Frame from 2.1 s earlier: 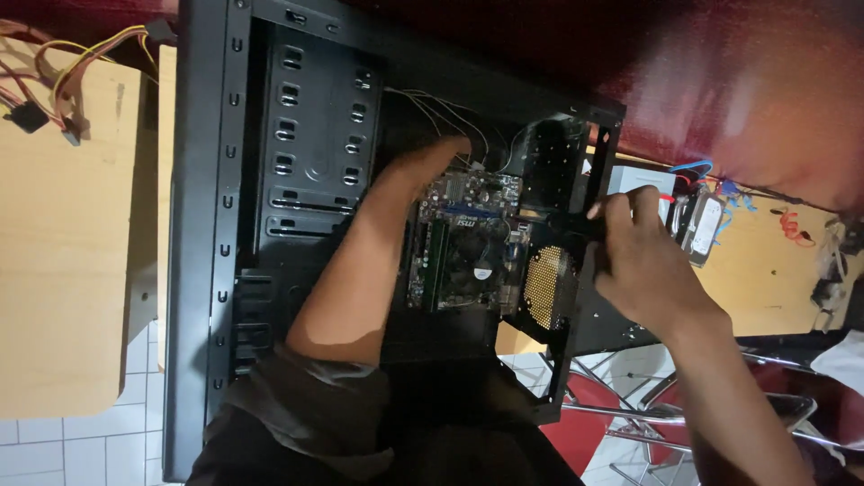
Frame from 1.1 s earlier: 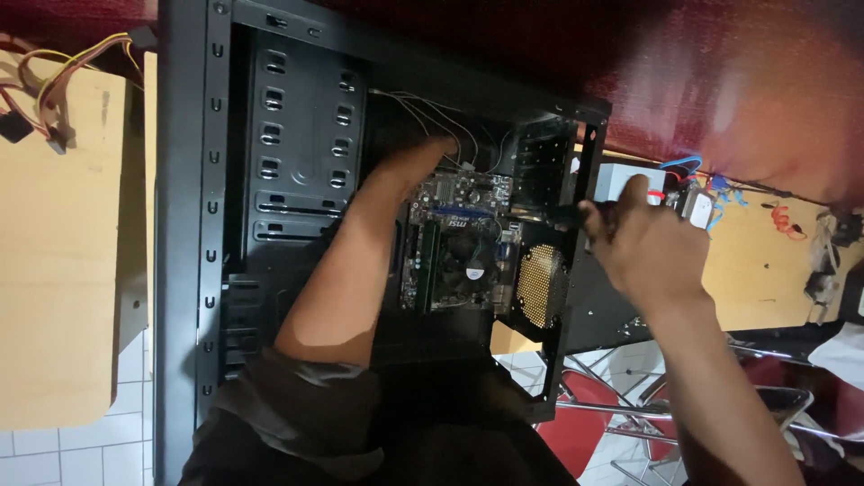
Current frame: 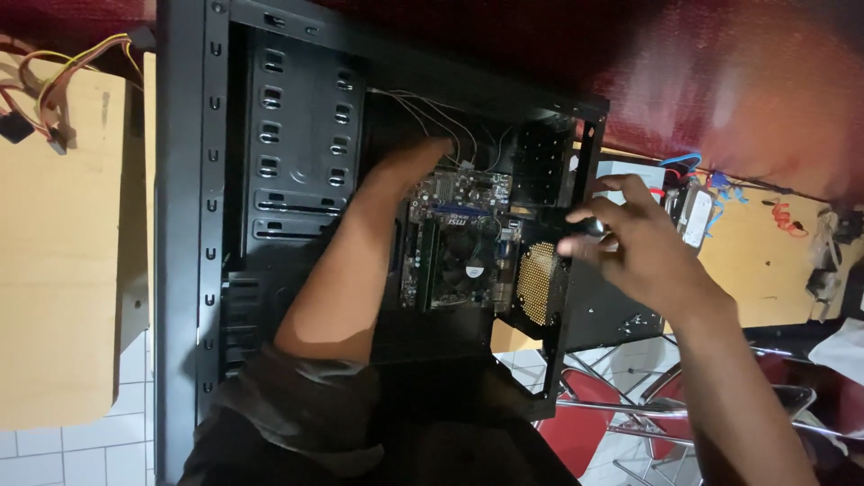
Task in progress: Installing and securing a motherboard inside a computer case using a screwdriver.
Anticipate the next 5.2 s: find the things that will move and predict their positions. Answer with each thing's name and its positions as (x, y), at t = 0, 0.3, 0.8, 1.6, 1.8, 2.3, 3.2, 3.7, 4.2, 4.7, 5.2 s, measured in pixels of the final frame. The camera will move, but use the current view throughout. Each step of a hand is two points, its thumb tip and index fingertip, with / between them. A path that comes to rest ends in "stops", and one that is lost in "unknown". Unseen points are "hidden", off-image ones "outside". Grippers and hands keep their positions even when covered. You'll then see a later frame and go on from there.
green-handled screwdriver: (553, 217) (561, 219) (615, 232) (527, 404) (526, 411) (544, 397) (534, 392) (547, 378) (597, 256) (563, 206) (560, 205)
small silver screw: hidden hidden hidden (464, 368) (480, 372) (439, 386) (420, 386) (429, 337) (515, 201) hidden hidden
left hand: (452, 142)/(437, 151) (452, 142)/(440, 156) (461, 152)/(450, 148) (450, 385)/(469, 366) (460, 388)/(484, 370) (517, 303)/(513, 282) (411, 193)/(411, 170) (425, 232)/(422, 214) (423, 236)/(419, 211) (418, 221)/(408, 212) (423, 220)/(419, 224)
right hand: (565, 249)/(568, 221) (597, 240)/(602, 215) (714, 251)/(706, 239) (601, 415)/(584, 396) (592, 429)/(587, 398) (583, 395)/(577, 384) (575, 389)/(567, 383) (597, 383)/(587, 378) (646, 304)/(663, 287) (584, 214)/(595, 217) (578, 211)/(572, 203)

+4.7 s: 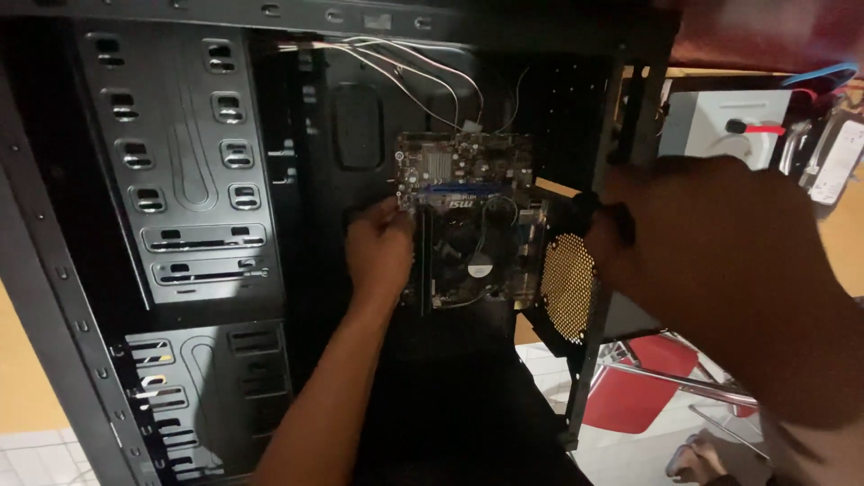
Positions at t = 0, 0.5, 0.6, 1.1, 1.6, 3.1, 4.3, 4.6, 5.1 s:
green-handled screwdriver: (583, 209) (582, 203) (582, 204) (580, 206) (577, 205) (562, 228) (569, 226) stops
left hand: (403, 219)/(397, 201) (403, 221)/(400, 226) (403, 218)/(399, 200) (407, 222)/(410, 231) (407, 222)/(427, 222) (415, 212)/(425, 232) (414, 215)/(417, 238) (418, 209)/(430, 231) (421, 215)/(432, 227)
right hand: (614, 224)/(635, 223) (608, 216)/(603, 196) (607, 213)/(608, 193) (603, 212)/(616, 203) (608, 209)/(616, 202) (588, 251)/(577, 204) (655, 303)/(600, 218) (614, 229)/(647, 240) (614, 257)/(641, 220)

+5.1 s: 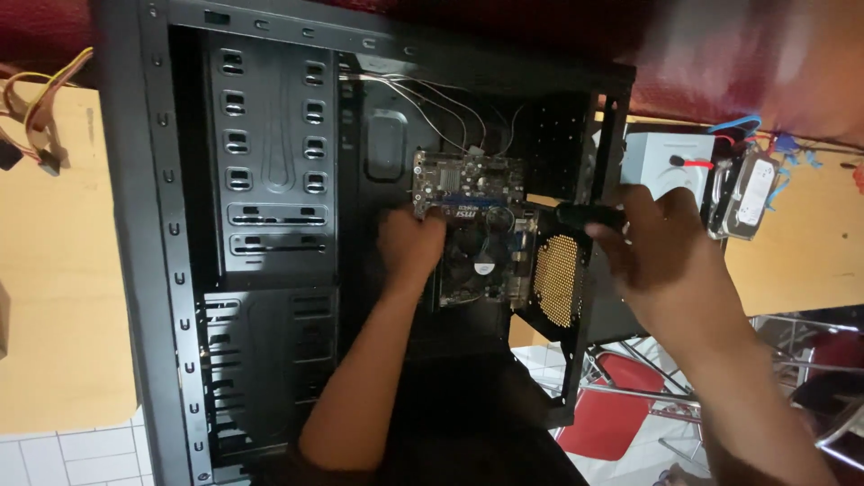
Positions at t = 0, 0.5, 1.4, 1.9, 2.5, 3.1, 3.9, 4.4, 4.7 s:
right hand: (600, 232)/(618, 204) (615, 255)/(585, 213) (588, 229)/(620, 219) (637, 266)/(590, 211) (609, 196)/(619, 186) (608, 225)/(620, 192) (608, 215)/(628, 202) (588, 248)/(607, 224) (602, 235)/(606, 210)

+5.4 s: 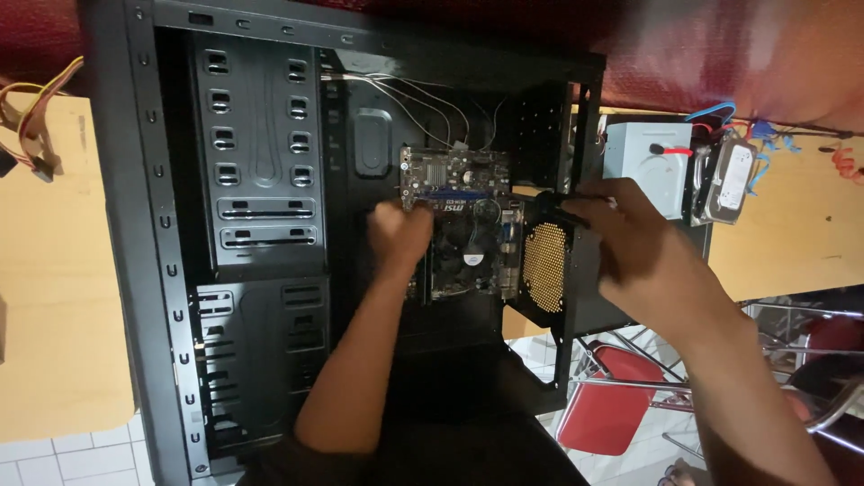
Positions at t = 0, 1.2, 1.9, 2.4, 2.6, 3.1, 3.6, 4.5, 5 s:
right hand: (615, 257)/(570, 211) (614, 219)/(590, 177) (612, 245)/(562, 201) (581, 217)/(609, 211) (580, 187)/(615, 230) (587, 232)/(567, 204) (582, 196)/(607, 195) (565, 202)/(593, 194) (577, 215)/(600, 215)

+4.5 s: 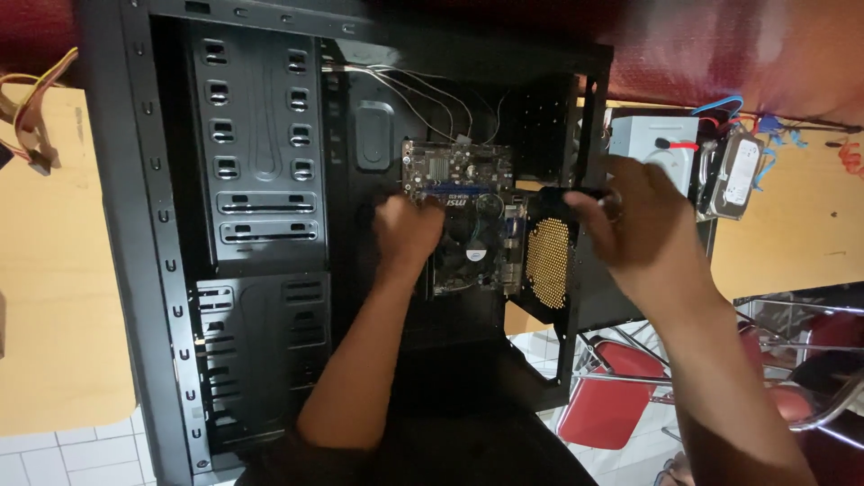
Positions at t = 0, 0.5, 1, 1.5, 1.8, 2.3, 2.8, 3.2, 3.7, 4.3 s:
green-handled screwdriver: (553, 197) (556, 197) (601, 210) (691, 313) (679, 346) (641, 342) (602, 306) (603, 301) (615, 310) (527, 452)
small silver screw: hidden hidden hidden hidden (603, 362) hidden hidden hidden hidden (467, 413)
left hand: (433, 203)/(434, 221) (432, 204)/(432, 225) (435, 209)/(437, 221) (547, 296)/(558, 249) (582, 360)/(598, 346) (462, 277)/(465, 250) (479, 185)/(496, 178) (478, 195)/(496, 183) (508, 219)/(504, 221) (465, 424)/(469, 415)
right hand: (572, 201)/(600, 192) (584, 214)/(607, 214) (687, 223)/(708, 229) (832, 352)/(785, 322) (812, 383)/(768, 355) (640, 372)/(627, 332) (579, 336)/(583, 310) (583, 332)/(584, 306) (591, 342)/(593, 318) outside/(529, 426)

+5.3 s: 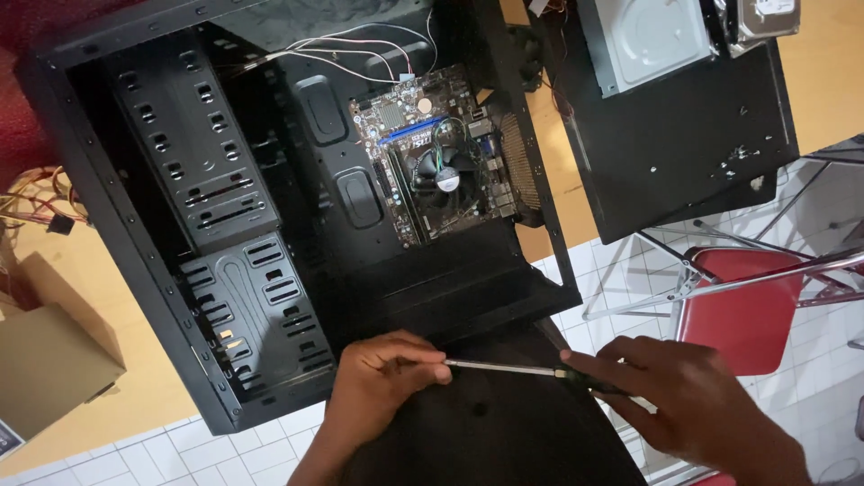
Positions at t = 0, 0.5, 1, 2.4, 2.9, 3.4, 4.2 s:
green-handled screwdriver: (571, 375) (576, 399) (562, 319) hidden hidden hidden outside
MSI motherboard with CPU fan: (432, 158) (432, 158) (432, 158) (439, 141) (441, 150) stops
small silver screw: (444, 362) (449, 377) (423, 319) hidden hidden hidden hidden
left hand: (448, 372)/(446, 361) (450, 380)/(455, 373) (418, 321)/(422, 310) (365, 138)/(349, 109) (377, 143)/(346, 122) (379, 147)/(348, 120) (377, 137)/(355, 119)
right hand: (602, 393)/(568, 352) (628, 437)/(585, 378) (670, 322)/(653, 305) unknown

